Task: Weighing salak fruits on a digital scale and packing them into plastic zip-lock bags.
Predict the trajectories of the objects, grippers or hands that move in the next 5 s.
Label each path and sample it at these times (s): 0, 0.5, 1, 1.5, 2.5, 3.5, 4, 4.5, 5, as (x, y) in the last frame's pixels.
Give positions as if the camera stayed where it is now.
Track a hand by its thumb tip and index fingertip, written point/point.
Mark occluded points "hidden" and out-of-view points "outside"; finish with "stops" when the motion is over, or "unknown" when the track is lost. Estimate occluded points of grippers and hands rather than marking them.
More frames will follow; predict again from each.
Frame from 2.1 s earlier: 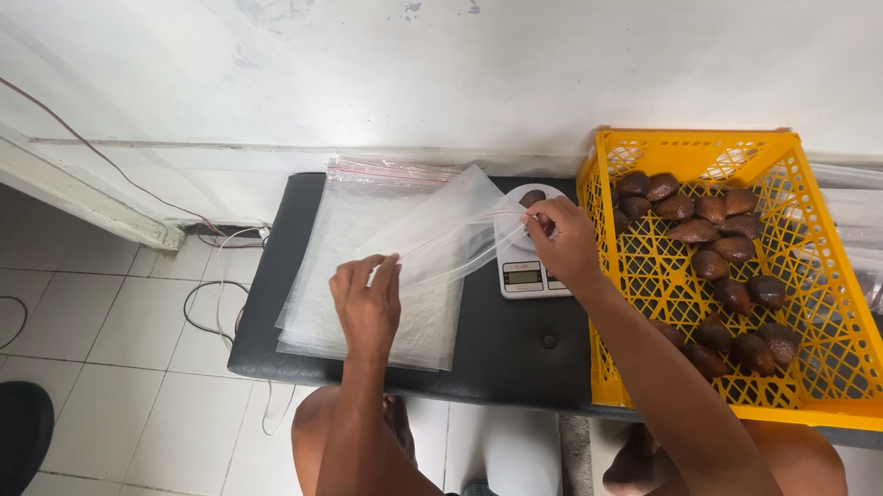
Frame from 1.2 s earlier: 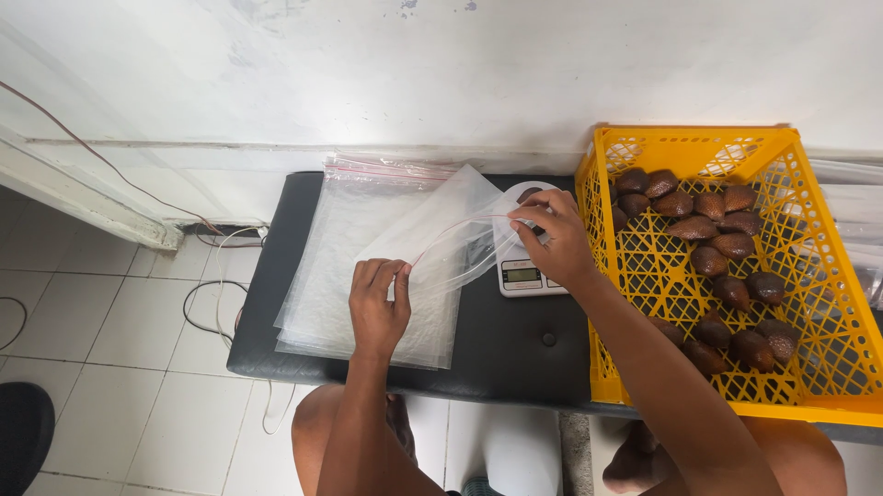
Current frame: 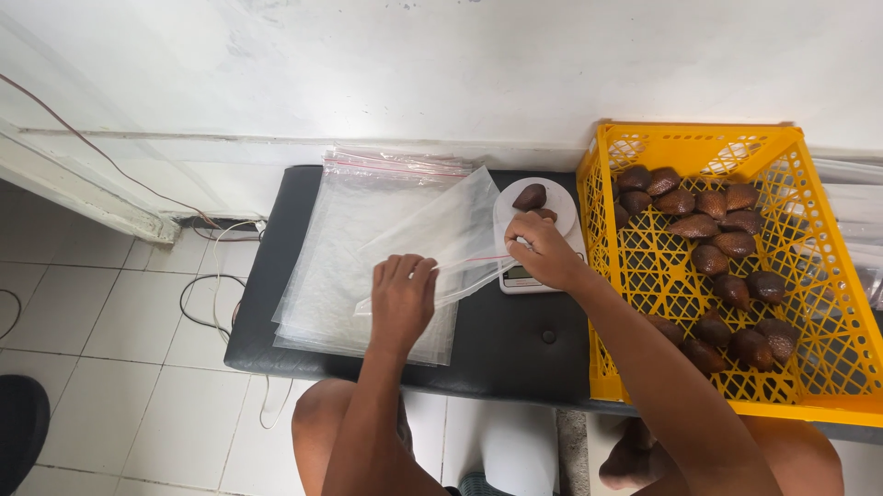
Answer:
left hand: (434, 271)/(434, 268) (452, 266)/(458, 263) (450, 269)/(460, 265) (453, 271)/(460, 270) (475, 273)/(473, 267) (449, 270)/(446, 271) (413, 273)/(414, 274) (393, 292)/(392, 287) (365, 282)/(363, 277)
right hand: (511, 243)/(510, 252) (504, 250)/(505, 257) (498, 250)/(496, 249) (482, 264)/(479, 268) (482, 263)/(485, 264) (501, 240)/(505, 243) (514, 233)/(514, 235) (520, 223)/(516, 222) (523, 242)/(517, 235)

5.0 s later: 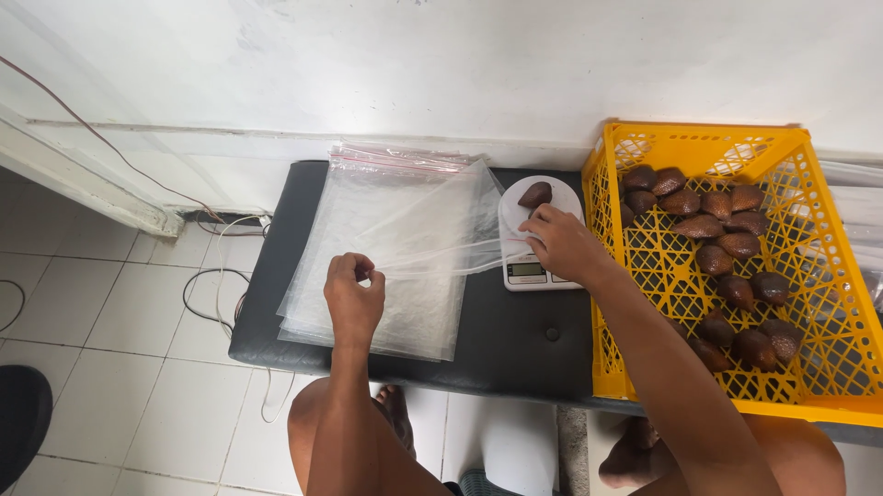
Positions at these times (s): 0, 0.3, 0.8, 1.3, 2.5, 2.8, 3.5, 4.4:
clear zip-lock bag with red seal: (447, 227) (448, 230) (444, 227) (437, 229) (428, 208) (439, 206) (446, 213) (450, 228)
left hand: (372, 275)/(370, 270) (380, 273)/(374, 275) (369, 271)/(366, 266) (369, 280)/(367, 275) (364, 275)/(341, 258) (367, 276)/(359, 247) (372, 269)/(367, 261) (392, 257)/(383, 255)
right hand: (528, 238)/(523, 232) (524, 252)/(523, 241) (529, 241)/(527, 239) (523, 243)/(527, 243) (572, 204)/(561, 201) (534, 230)/(529, 225) (535, 222)/(536, 211) (529, 227)/(531, 213)

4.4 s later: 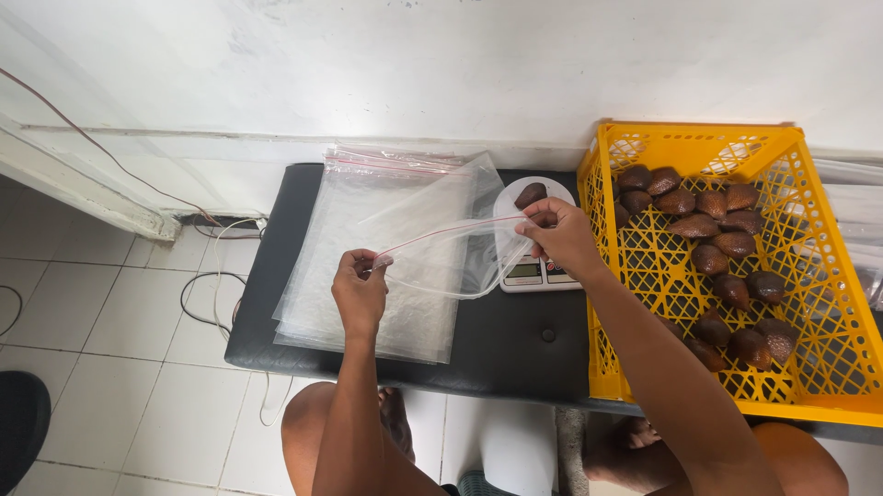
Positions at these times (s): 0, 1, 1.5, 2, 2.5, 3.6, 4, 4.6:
clear zip-lock bag with red seal: (444, 231) (442, 230) (446, 231) (441, 224) (436, 220) (473, 231) (469, 227) (467, 224)
left hand: (386, 261)/(377, 259) (380, 259)/(372, 258) (380, 260)/(369, 253) (390, 261)/(384, 251) (384, 259)/(388, 257) (375, 260)/(372, 268) (366, 259)/(368, 240) (379, 259)/(372, 248)
right hand: (523, 229)/(525, 216) (523, 222)/(525, 209) (526, 219)/(530, 204) (534, 211)/(536, 199) (533, 214)/(533, 200) (566, 209)/(567, 193) (560, 216)/(546, 187) (549, 210)/(547, 190)

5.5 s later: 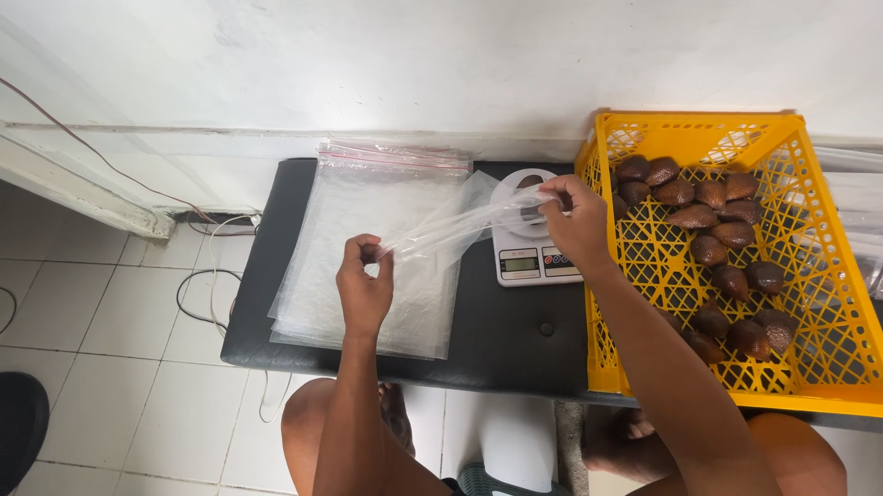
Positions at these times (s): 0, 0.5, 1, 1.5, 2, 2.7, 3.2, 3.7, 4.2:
clear zip-lock bag with red seal: (464, 223) (465, 219) (459, 216) (445, 181) (454, 186) (481, 198) (476, 198) (480, 196) (483, 203)
left hand: (387, 254)/(377, 245) (373, 245)/(355, 238) (354, 254)/(355, 249) (383, 272)/(376, 234) (357, 232)/(349, 232) (371, 220)/(376, 214) (368, 218)/(375, 210) (373, 219)/(415, 204) (372, 225)/(420, 204)
right hand: (547, 195)/(543, 186) (556, 190)/(559, 186) (565, 192)/(563, 184) (547, 214)/(526, 203) (551, 184)/(547, 177) (575, 179)/(575, 167) (572, 180)/(574, 166) (575, 174)/(578, 162) (588, 173)/(596, 153)

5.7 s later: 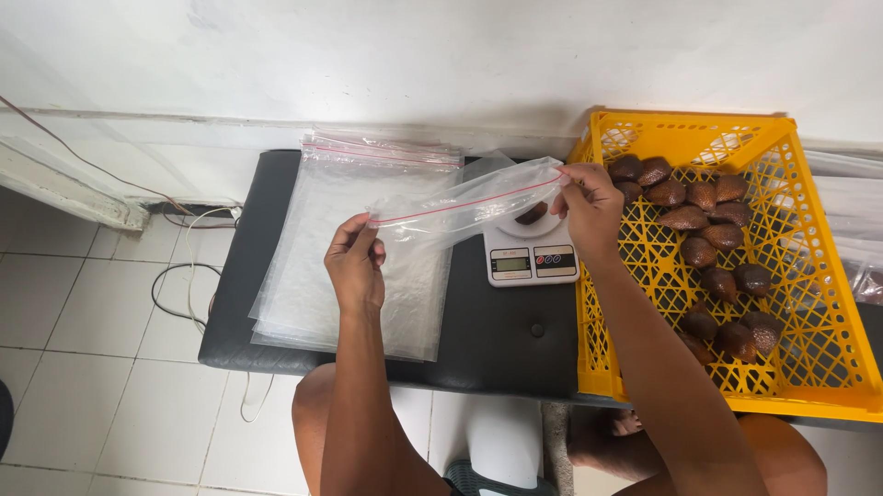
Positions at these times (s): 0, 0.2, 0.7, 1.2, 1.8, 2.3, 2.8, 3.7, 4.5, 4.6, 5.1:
clear zip-lock bag with red seal: (469, 201) (473, 202) (481, 203) (482, 201) (479, 190) (477, 199) (488, 212) (476, 198) (489, 219) (480, 226) (470, 198)
left hand: (375, 226)/(370, 217) (386, 230)/(382, 215) (392, 230)/(404, 235) (392, 234)/(387, 228) (362, 216)/(356, 219) (378, 223)/(374, 216) (373, 230)/(356, 218) (361, 215)/(357, 228) (410, 235)/(401, 222) (368, 236)/(353, 224) (361, 224)/(346, 216)
right hand: (567, 183)/(557, 170) (567, 185)/(560, 173) (566, 188)/(563, 192) (575, 208)/(573, 179) (587, 179)/(589, 175) (572, 182)/(574, 166) (594, 187)/(604, 174) (574, 184)/(573, 184) (549, 205)/(542, 182) (583, 193)/(586, 179) (564, 189)/(569, 164)

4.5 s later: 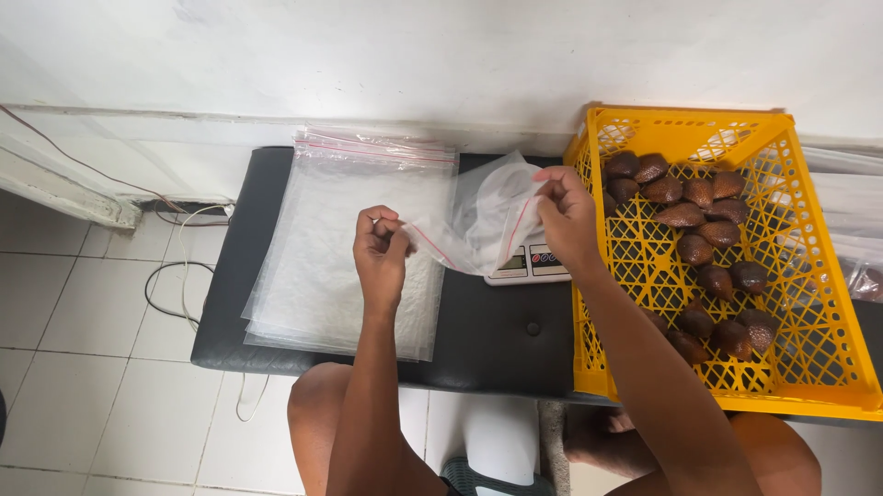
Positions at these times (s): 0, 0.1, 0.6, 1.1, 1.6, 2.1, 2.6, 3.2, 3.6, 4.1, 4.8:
clear zip-lock bag with red seal: (483, 218) (474, 224) (463, 196) (471, 194) (476, 203) (474, 207) (462, 201) (469, 195) (479, 217) (476, 199) (471, 200)
left hand: (402, 234)/(394, 221) (360, 235)/(345, 223) (352, 223)/(337, 215) (361, 227)/(352, 223) (395, 233)/(385, 220) (359, 237)/(344, 217) (361, 230)/(342, 214) (369, 228)/(367, 218) (394, 234)/(377, 216) (376, 232)/(356, 214) (357, 225)/(342, 207)
right hand: (544, 203)/(537, 180) (578, 191)/(581, 177) (559, 187)/(564, 162) (569, 183)/(569, 182) (555, 187)/(556, 171) (574, 188)/(579, 163) (558, 188)/(556, 175) (560, 187)/(556, 167) (545, 201)/(542, 177) (567, 197)/(571, 157) (566, 174)/(569, 163)

